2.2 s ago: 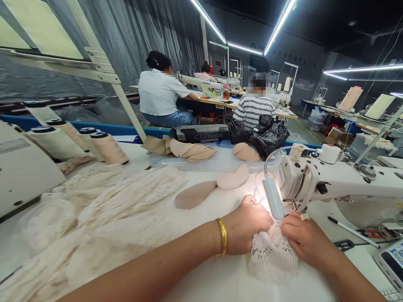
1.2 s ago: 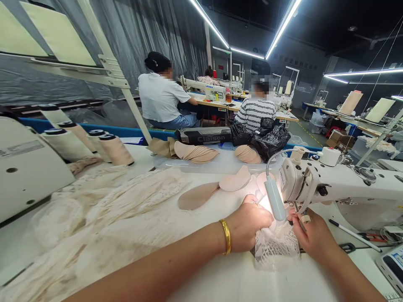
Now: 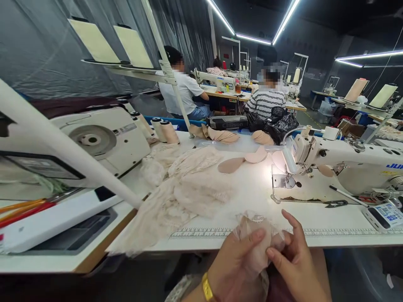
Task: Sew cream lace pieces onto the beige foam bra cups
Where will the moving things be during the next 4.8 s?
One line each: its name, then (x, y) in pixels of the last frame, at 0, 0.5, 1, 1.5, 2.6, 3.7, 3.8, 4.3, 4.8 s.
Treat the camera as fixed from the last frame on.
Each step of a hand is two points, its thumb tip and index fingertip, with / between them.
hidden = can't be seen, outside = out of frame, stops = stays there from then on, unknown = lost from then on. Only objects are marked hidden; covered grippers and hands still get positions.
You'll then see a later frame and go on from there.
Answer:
cream lace piece with beige foam bra cup: (259, 243) (257, 248) (260, 244) (264, 248) (258, 247) (264, 268) (265, 270) (266, 274) (267, 276)
left hand: (269, 232)/(273, 224) (272, 236)/(271, 229) (273, 232)/(273, 231) (278, 239)/(275, 232) (273, 234)/(270, 232) (264, 275)/(274, 279) (263, 275)/(274, 282) (264, 280)/(272, 284) (269, 288)/(272, 292)
right hand: (274, 246)/(284, 213) (278, 245)/(276, 253) (281, 244)/(281, 257) (299, 226)/(299, 235) (294, 228)/(294, 237) (289, 262)/(282, 261) (284, 263)/(275, 265) (283, 264)/(278, 279) (281, 265)/(292, 270)

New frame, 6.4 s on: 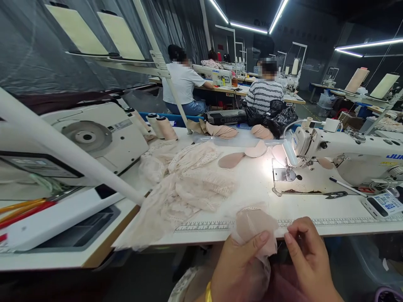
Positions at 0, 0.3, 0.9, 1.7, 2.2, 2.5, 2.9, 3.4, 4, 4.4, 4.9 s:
cream lace piece with beige foam bra cup: (256, 235) (257, 235) (258, 235) (261, 237) (264, 237) (262, 231) (264, 232) (263, 230) (263, 234) (263, 232) (264, 226)
left hand: (272, 230)/(272, 224) (276, 236)/(275, 226) (274, 229)/(273, 219) (278, 227)/(277, 220) (282, 238)/(285, 234) (284, 236)/(285, 244) (287, 244)/(281, 259) (284, 234)/(282, 246) (286, 257)/(279, 260) (289, 249)/(282, 254) (281, 232)/(280, 242)
right hand: (288, 236)/(287, 236) (283, 237)/(282, 247) (291, 230)/(293, 242) (290, 232)/(287, 244) (288, 231)/(284, 241) (290, 230)/(291, 240) (288, 237)/(289, 251) (290, 230)/(290, 245) (287, 228)/(284, 240) (288, 226)/(285, 240) (294, 214)/(293, 224)

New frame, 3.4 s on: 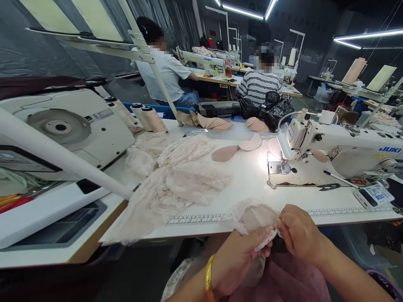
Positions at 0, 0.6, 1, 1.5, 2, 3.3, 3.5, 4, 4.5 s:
cream lace piece with beige foam bra cup: (256, 222) (255, 226) (256, 225) (257, 219) (255, 217) (261, 225) (262, 225) (257, 223) (250, 215)
left hand: (277, 226)/(275, 238) (278, 248)/(272, 251) (281, 240)/(274, 245) (273, 224)/(272, 233) (264, 214)/(271, 212) unknown
right hand: (282, 222)/(282, 237) (280, 221)/(276, 231) (281, 219)/(277, 231) (287, 206)/(286, 216) (269, 232)/(272, 241) (277, 227)/(269, 213) (278, 226)/(270, 214) (278, 245)/(273, 247) (270, 231)/(274, 227)

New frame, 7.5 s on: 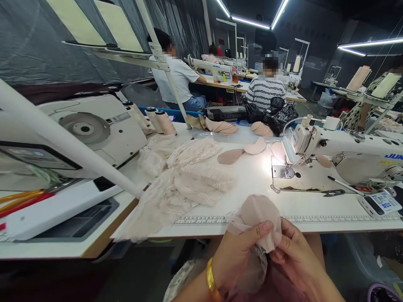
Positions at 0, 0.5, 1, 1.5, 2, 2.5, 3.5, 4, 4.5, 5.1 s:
cream lace piece with beige foam bra cup: (258, 222) (253, 220) (272, 225) (273, 226) (274, 222) (269, 200) hidden hidden hidden (281, 200)
bundle of cream lace fabric: hidden hidden hidden hidden hidden hidden outside (288, 200) (172, 174) (185, 160)
left hand: (276, 222)/(278, 233) (266, 211)/(264, 203) (287, 250)/(289, 226) (275, 205)/(283, 203) (275, 202)/(281, 203) (278, 210)/(281, 207) unknown
right hand: (275, 235)/(269, 233) (286, 243)/(285, 252) (288, 231)/(293, 199) (290, 215)/(302, 193) (286, 214)/(294, 193) (282, 222)/(288, 192) outside unknown

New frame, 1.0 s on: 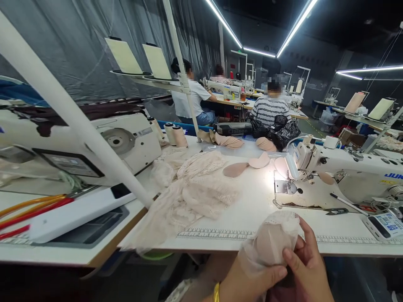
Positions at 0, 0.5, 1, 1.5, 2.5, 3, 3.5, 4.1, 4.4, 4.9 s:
cream lace piece with beige foam bra cup: (275, 242) (276, 243) (277, 239) (273, 215) hidden hidden hidden (283, 216) (284, 219) (286, 214)
bundle of cream lace fabric: hidden hidden hidden hidden outside (291, 216) (183, 185) (196, 173) stops
left hand: (290, 268)/(292, 243) (278, 220)/(286, 218) (279, 217)/(284, 218) (282, 224)/(284, 223) unknown
right hand: (291, 249)/(296, 216) (292, 231)/(305, 209) (289, 231)/(297, 210) (285, 240)/(291, 207) outside unknown

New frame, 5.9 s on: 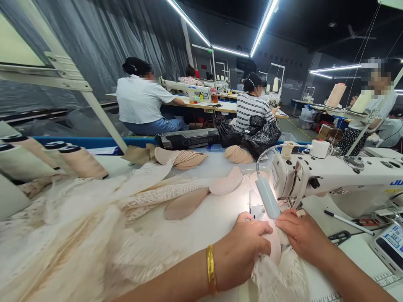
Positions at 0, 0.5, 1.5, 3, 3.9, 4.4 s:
cream lace piece with beige foam bra cup: (275, 262) (275, 261) (274, 255) (269, 231) (276, 227) (273, 225)
left hand: (252, 260)/(265, 264) (253, 259)/(262, 265) (246, 249)/(251, 254) (254, 234)/(261, 230) (257, 243)/(261, 245) (250, 226)/(267, 232)
right hand: (287, 228)/(272, 227) (288, 226)/(273, 226) (294, 236)/(289, 248) (289, 229)/(280, 222) (289, 219)/(285, 228) (284, 224)/(275, 218)

